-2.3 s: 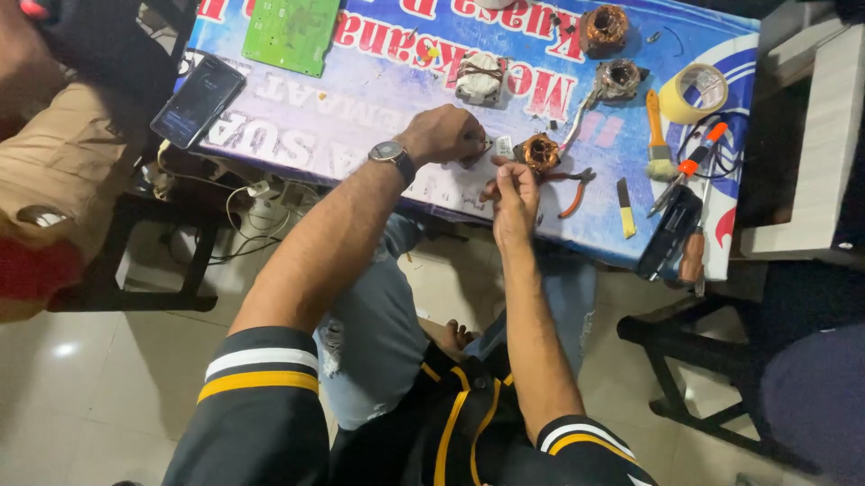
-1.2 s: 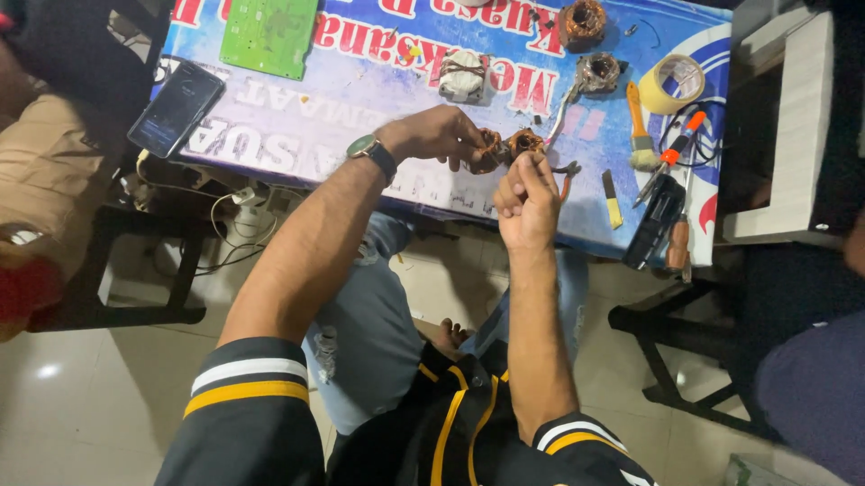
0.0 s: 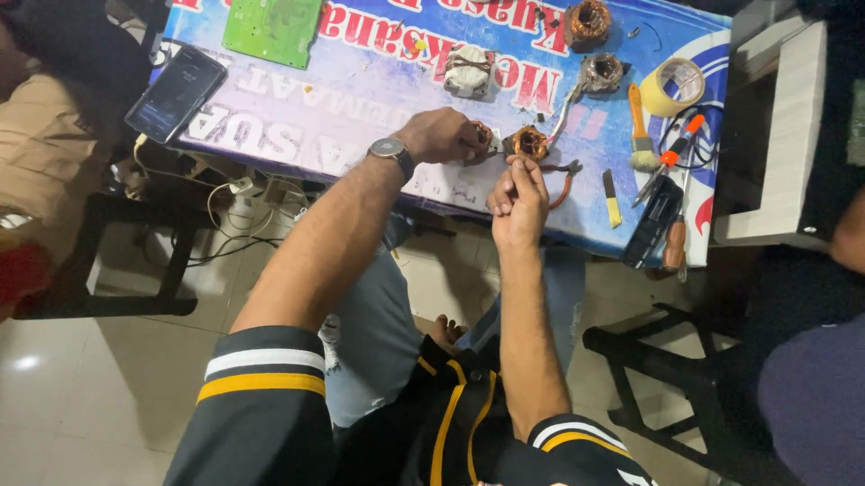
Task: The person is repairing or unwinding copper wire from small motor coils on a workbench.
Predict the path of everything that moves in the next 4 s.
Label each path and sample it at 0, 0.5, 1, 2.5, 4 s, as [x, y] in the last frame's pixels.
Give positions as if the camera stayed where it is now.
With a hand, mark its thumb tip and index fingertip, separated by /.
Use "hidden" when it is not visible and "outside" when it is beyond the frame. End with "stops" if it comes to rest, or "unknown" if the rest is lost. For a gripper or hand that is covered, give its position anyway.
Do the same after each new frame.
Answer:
left hand: [472, 157]/[477, 150] [472, 156]/[477, 148] [469, 157]/[473, 151] [491, 135]/[490, 141] [465, 147]/[465, 155]
right hand: [518, 161]/[511, 158] [541, 156]/[533, 153] [538, 158]/[533, 155] [496, 149]/[500, 145] [485, 172]/[479, 176]

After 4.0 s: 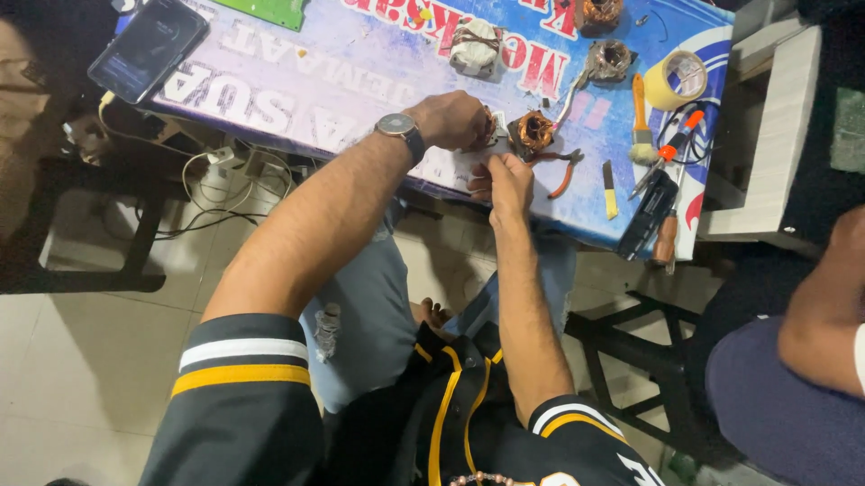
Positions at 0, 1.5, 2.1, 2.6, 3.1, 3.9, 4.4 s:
left hand: [472, 134]/[470, 141] [499, 134]/[496, 141] [482, 121]/[474, 128] [470, 119]/[466, 131] [485, 139]/[482, 143] [472, 129]/[478, 145] [480, 130]/[484, 147]
right hand: [489, 160]/[483, 165] [501, 147]/[499, 149] [496, 141]/[495, 146] [483, 146]/[480, 151] [511, 143]/[508, 155] [506, 169]/[503, 174] [501, 169]/[497, 175]

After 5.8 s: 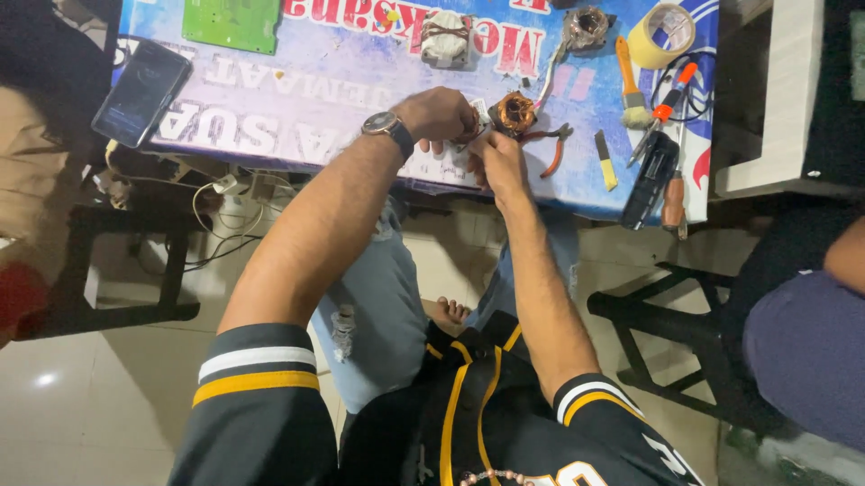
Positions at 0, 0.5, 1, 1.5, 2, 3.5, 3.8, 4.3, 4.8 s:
left hand: [459, 125]/[466, 142] [460, 121]/[468, 136] [468, 103]/[459, 113] [468, 113]/[466, 125] [485, 115]/[489, 115] [489, 137]/[489, 133] [488, 135]/[489, 129] stops
right hand: [471, 141]/[472, 151] [474, 138]/[476, 146] [478, 141]/[480, 136] [478, 141]/[477, 110] [483, 141]/[485, 130] [488, 146]/[496, 125] [490, 145]/[500, 125] [492, 143]/[494, 129] [493, 135]/[495, 134]

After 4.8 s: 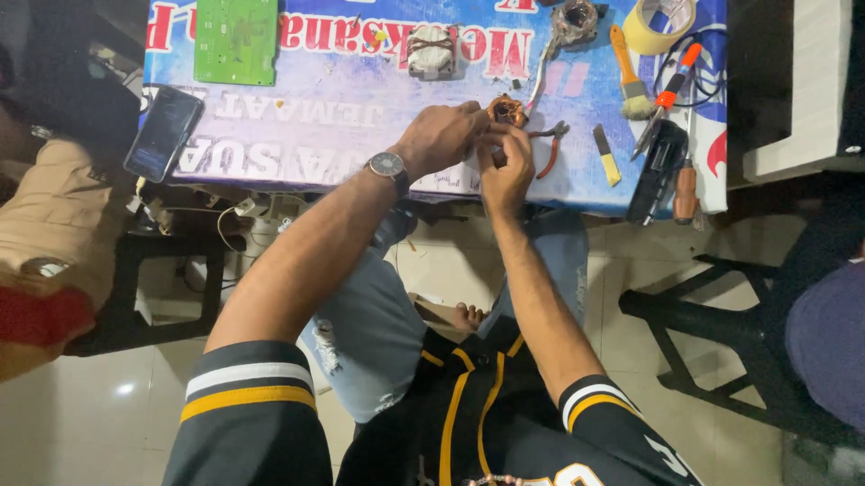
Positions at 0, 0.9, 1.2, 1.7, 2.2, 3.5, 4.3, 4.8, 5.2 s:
right hand: [481, 141]/[482, 139] [483, 134]/[489, 128] [483, 135]/[489, 129] [484, 132]/[486, 133] [483, 134]/[486, 133] [487, 135]/[485, 123] [482, 131]/[484, 124] [485, 132]/[487, 126] [490, 141]/[493, 126]

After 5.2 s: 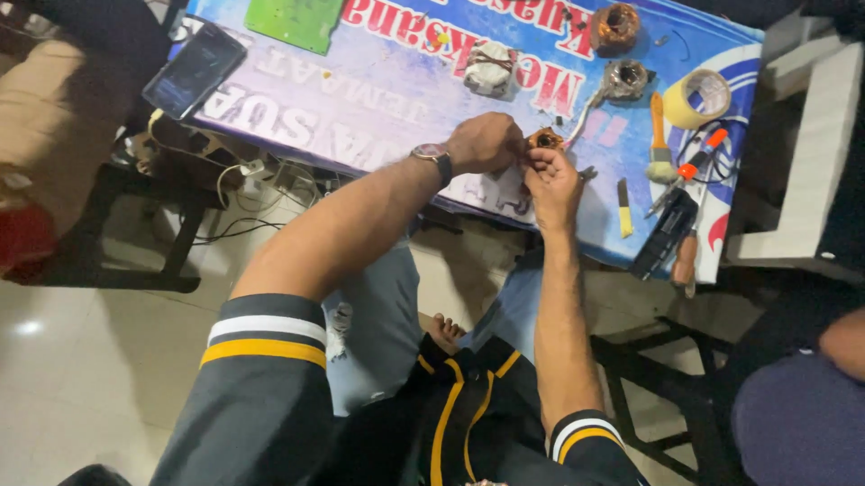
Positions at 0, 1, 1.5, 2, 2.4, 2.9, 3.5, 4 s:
small copper-wound motor stator: hidden [500, 158] [502, 161] [504, 160] [504, 159] [499, 154] [496, 137] [503, 136]
left hand: [512, 156]/[521, 162] [510, 155]/[516, 155] [504, 164]/[508, 162] [499, 177]/[505, 171] [496, 176]/[501, 169] [487, 168]/[492, 164] [486, 147]/[482, 148] [499, 139]/[477, 141]
right hand: [524, 166]/[531, 152] [528, 160]/[524, 168] [554, 164]/[548, 171] [511, 185]/[509, 185] [505, 191]/[502, 189] [499, 186]/[495, 189] [499, 173]/[495, 164] [499, 181]/[495, 175]

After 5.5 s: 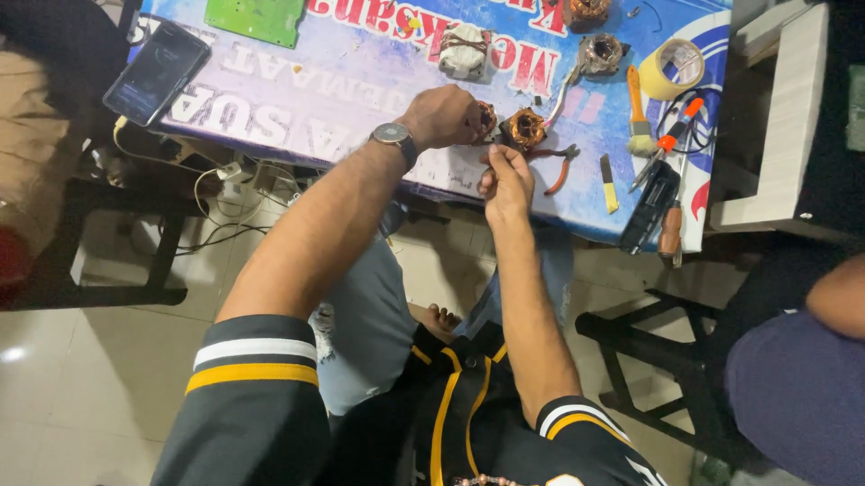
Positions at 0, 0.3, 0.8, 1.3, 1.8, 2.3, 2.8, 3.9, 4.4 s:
left hand: [477, 136]/[472, 132] [490, 128]/[495, 123] [493, 126]/[486, 131] [497, 117]/[490, 125] [476, 117]/[463, 132] [474, 124]/[464, 135] [473, 121]/[465, 134] [483, 118]/[474, 128] [479, 111]/[472, 125]
right hand: [490, 148]/[495, 150] [495, 144]/[494, 138] [500, 135]/[504, 121] [500, 133]/[499, 136] [492, 148]/[490, 150] [491, 155]/[485, 158] [487, 150]/[483, 151] [480, 144]/[482, 146] [465, 142]/[481, 147]

